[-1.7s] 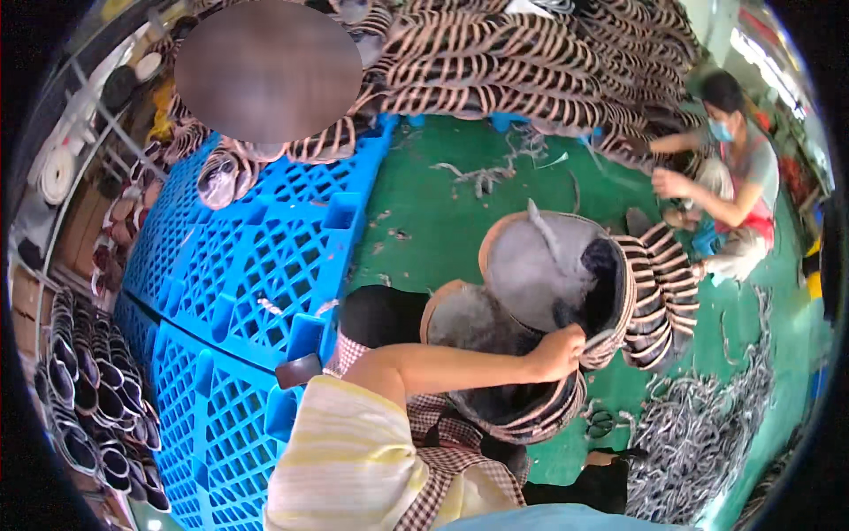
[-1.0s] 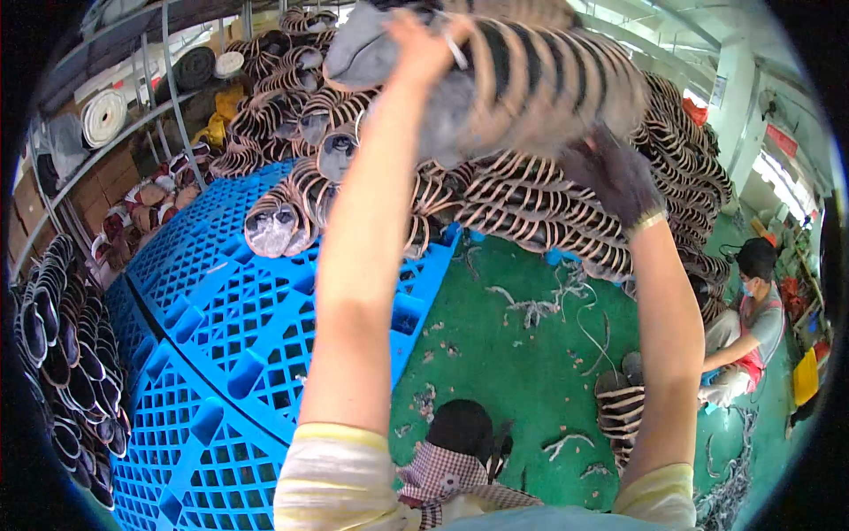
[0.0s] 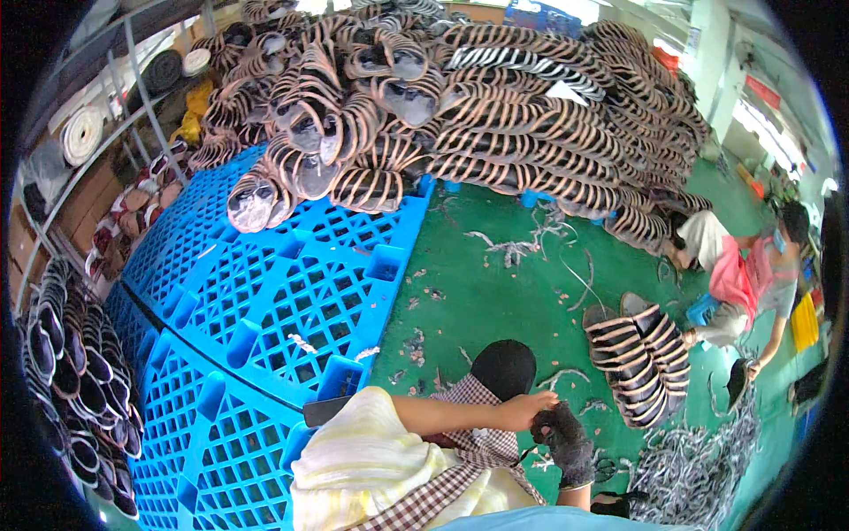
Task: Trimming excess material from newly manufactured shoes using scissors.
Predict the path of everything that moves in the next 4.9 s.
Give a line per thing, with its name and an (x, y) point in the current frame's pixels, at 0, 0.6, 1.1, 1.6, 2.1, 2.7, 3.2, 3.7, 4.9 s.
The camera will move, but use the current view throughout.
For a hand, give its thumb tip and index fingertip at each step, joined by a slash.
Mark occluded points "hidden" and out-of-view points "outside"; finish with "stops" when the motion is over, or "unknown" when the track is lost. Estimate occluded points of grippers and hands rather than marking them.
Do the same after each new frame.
black-handled scissors: (610, 467) (607, 470) (605, 472) (603, 483) (686, 476) (704, 512) outside outside (652, 392)
left hand: (537, 424)/(559, 400) (550, 478)/(575, 468) (545, 483)/(561, 479) (576, 473)/(588, 467) (567, 467)/(579, 462) (548, 477)/(561, 476) (545, 483)/(559, 480) (544, 477)/(557, 474) (599, 354)/(596, 355)
right hand: (545, 429)/(545, 417) (600, 467)/(604, 459) (592, 478)/(600, 479) (601, 470)/(604, 473) (690, 467)/(691, 469) (696, 508)/(702, 503) outside (706, 523)/(708, 519) (656, 401)/(659, 398)

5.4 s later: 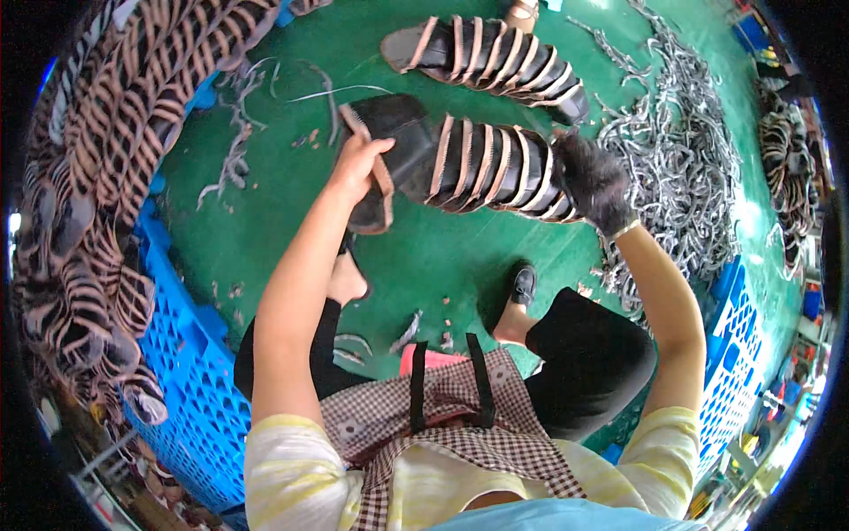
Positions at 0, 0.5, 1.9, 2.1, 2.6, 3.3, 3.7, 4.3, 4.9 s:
black-handled scissors: (562, 153) (470, 373) (603, 371) (610, 357) (609, 311) (645, 304) (626, 306) (539, 358) (537, 361)
stack of nested black shoe uppers with tan trim: (494, 167) (555, 275) stops
black shoe upper with grey fur lining: (387, 157) (427, 311) (518, 393) (525, 382) (513, 332) (480, 303) (426, 300) (343, 341) (339, 345)
left hand: (396, 142)/(393, 129) (423, 273)/(430, 244) (539, 388)/(542, 374) (519, 345)/(528, 342) (467, 302)/(461, 300) (485, 391)/(511, 343) (428, 382)/(437, 355) (371, 383)/(360, 367) (384, 393)/(380, 378)
right hand: (563, 167)/(564, 142) (528, 361)/(503, 360) (601, 366)/(621, 352) (603, 354)/(620, 338) (597, 311)/(605, 292) (596, 319)/(623, 278) (564, 326)/(594, 272) (529, 388)/(557, 349) (533, 392)/(561, 357)

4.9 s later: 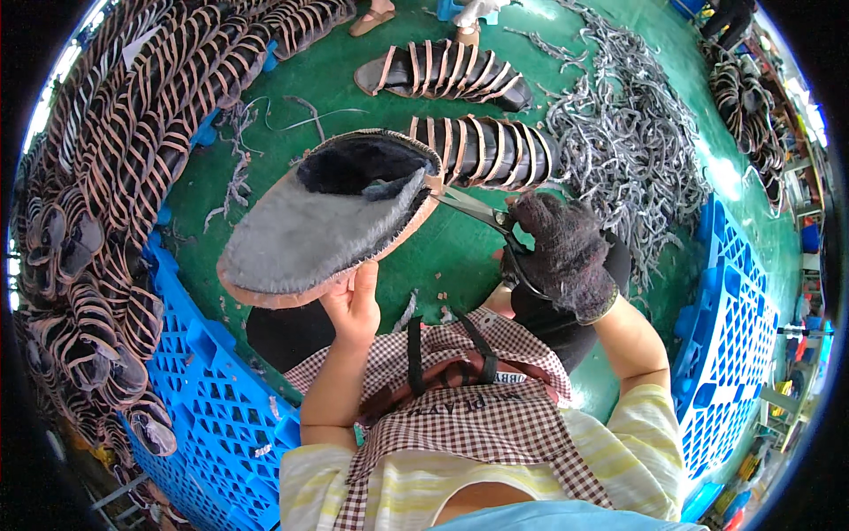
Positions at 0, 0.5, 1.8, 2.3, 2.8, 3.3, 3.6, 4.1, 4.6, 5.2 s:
black-handled scissors: (496, 220) (498, 224) (468, 255) (464, 251) (470, 265) (473, 263) (468, 270) (515, 203) (536, 216) (533, 258)
black shoe upper with grey fur lining: (334, 216) (349, 214) (394, 219) (409, 212) (412, 227) (419, 217) (408, 225) (398, 206) (446, 220) (399, 205)
left hand: (372, 266)/(367, 249) (329, 259)/(330, 223) (405, 255)/(411, 262) (434, 257)/(430, 271) (359, 188)/(379, 187) (397, 236)/(413, 236) (422, 264)/(425, 258) (434, 270)/(438, 257) (356, 227)/(373, 228) (338, 210)/(342, 178)
right hand: (505, 258)/(513, 210) (516, 250)/(516, 206) (495, 282)/(483, 235) (489, 275)/(486, 240) (468, 294)/(478, 245) (473, 306)/(483, 251) (471, 310)/(478, 258) (493, 254)/(495, 226) (509, 242)/(508, 213) (511, 259)/(529, 219)

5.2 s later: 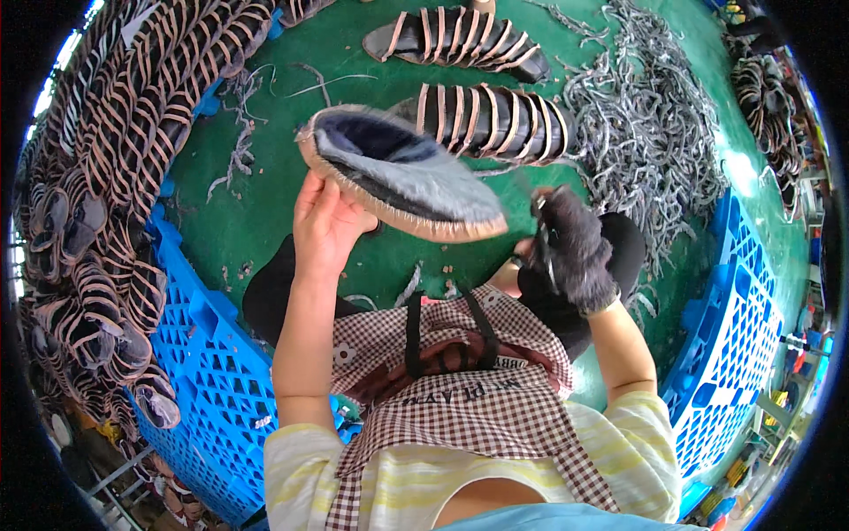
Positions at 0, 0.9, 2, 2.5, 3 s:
black-handled scissors: (544, 239) (476, 246) (467, 245) (487, 213) (491, 205)
black shoe upper with grey fur lining: (398, 175) (394, 200) (417, 199) (442, 233) (456, 251)
left hand: (330, 181)/(337, 147) (352, 227)/(365, 211) (410, 263)/(418, 253) (400, 265)/(414, 247) (398, 272)/(421, 253)
right hand: (519, 238)/(542, 197) (491, 280)/(500, 234) (478, 291)/(490, 237) (504, 231)/(503, 193) (501, 236)/(500, 189)

